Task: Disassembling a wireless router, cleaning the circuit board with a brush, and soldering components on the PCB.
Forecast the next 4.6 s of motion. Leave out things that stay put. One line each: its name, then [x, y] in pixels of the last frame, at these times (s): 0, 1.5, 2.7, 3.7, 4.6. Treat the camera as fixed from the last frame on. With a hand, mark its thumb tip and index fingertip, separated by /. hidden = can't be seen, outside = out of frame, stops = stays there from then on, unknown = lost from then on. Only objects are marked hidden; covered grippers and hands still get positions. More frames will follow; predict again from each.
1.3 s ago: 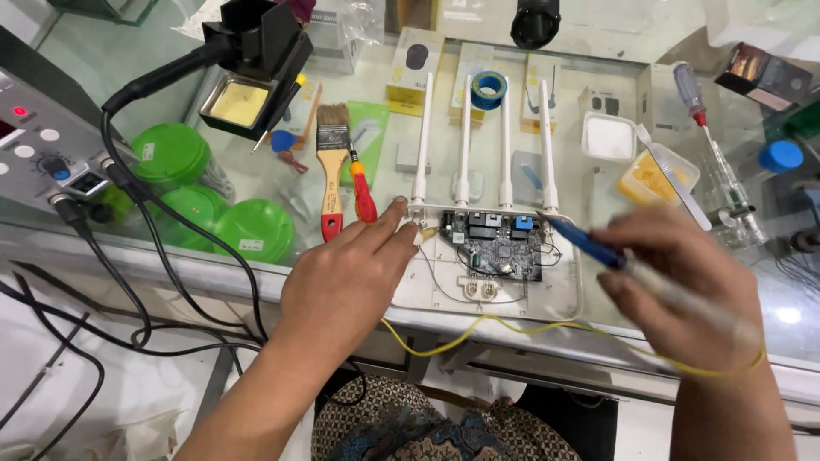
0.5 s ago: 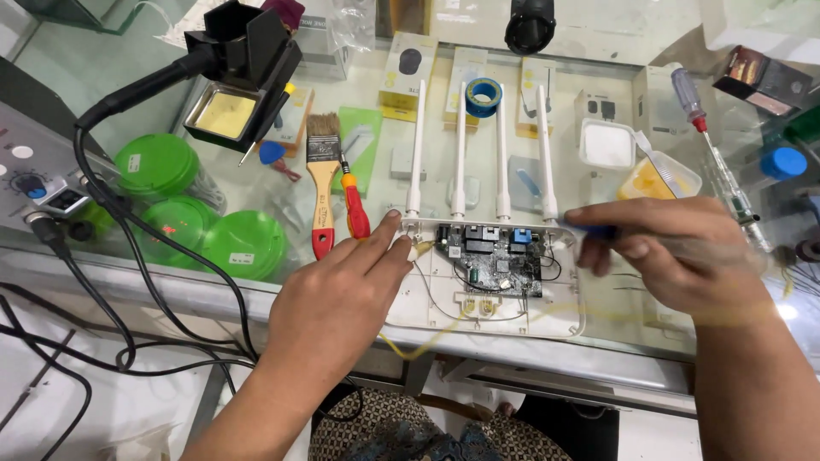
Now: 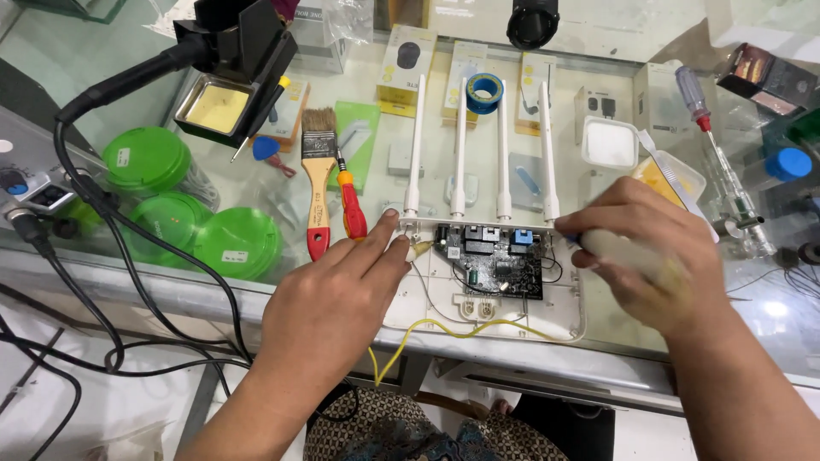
blue-tipped tester pen with yellow wire: [625, 254] [573, 196] [576, 211] stops
left hand: [379, 266]/[399, 247] [384, 262]/[400, 246] [401, 264]/[399, 246] stops
right hand: [563, 250]/[561, 229] [543, 221]/[541, 235] [541, 234]/[525, 245] [541, 234]/[525, 235] [545, 233]/[536, 238]

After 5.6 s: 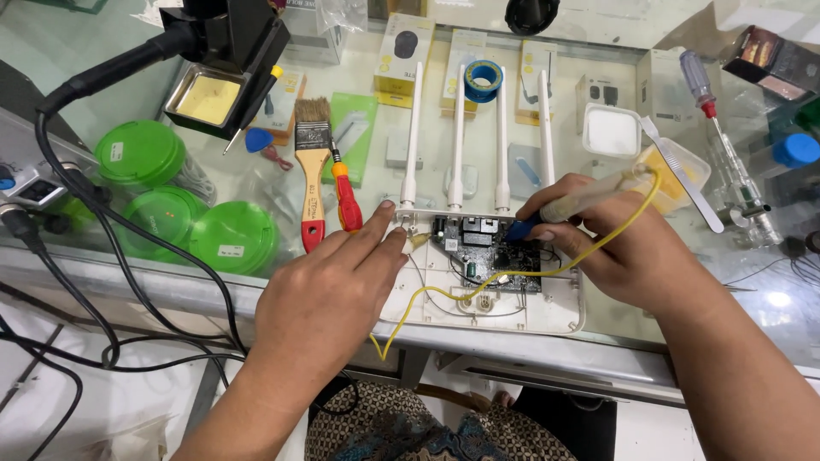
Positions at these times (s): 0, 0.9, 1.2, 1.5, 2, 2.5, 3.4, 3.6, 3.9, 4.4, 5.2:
blue-tipped tester pen with yellow wire: [577, 202] [580, 198] [577, 197] [578, 195] [576, 193] [595, 192] [619, 208] stops
right hand: [542, 230]/[528, 235] [545, 224]/[528, 232] [543, 222]/[528, 227] [542, 221]/[529, 226] [540, 221]/[528, 224] [559, 212]/[539, 207] [575, 238]/[552, 239] [579, 242]/[558, 243] [575, 250]/[555, 245] stops

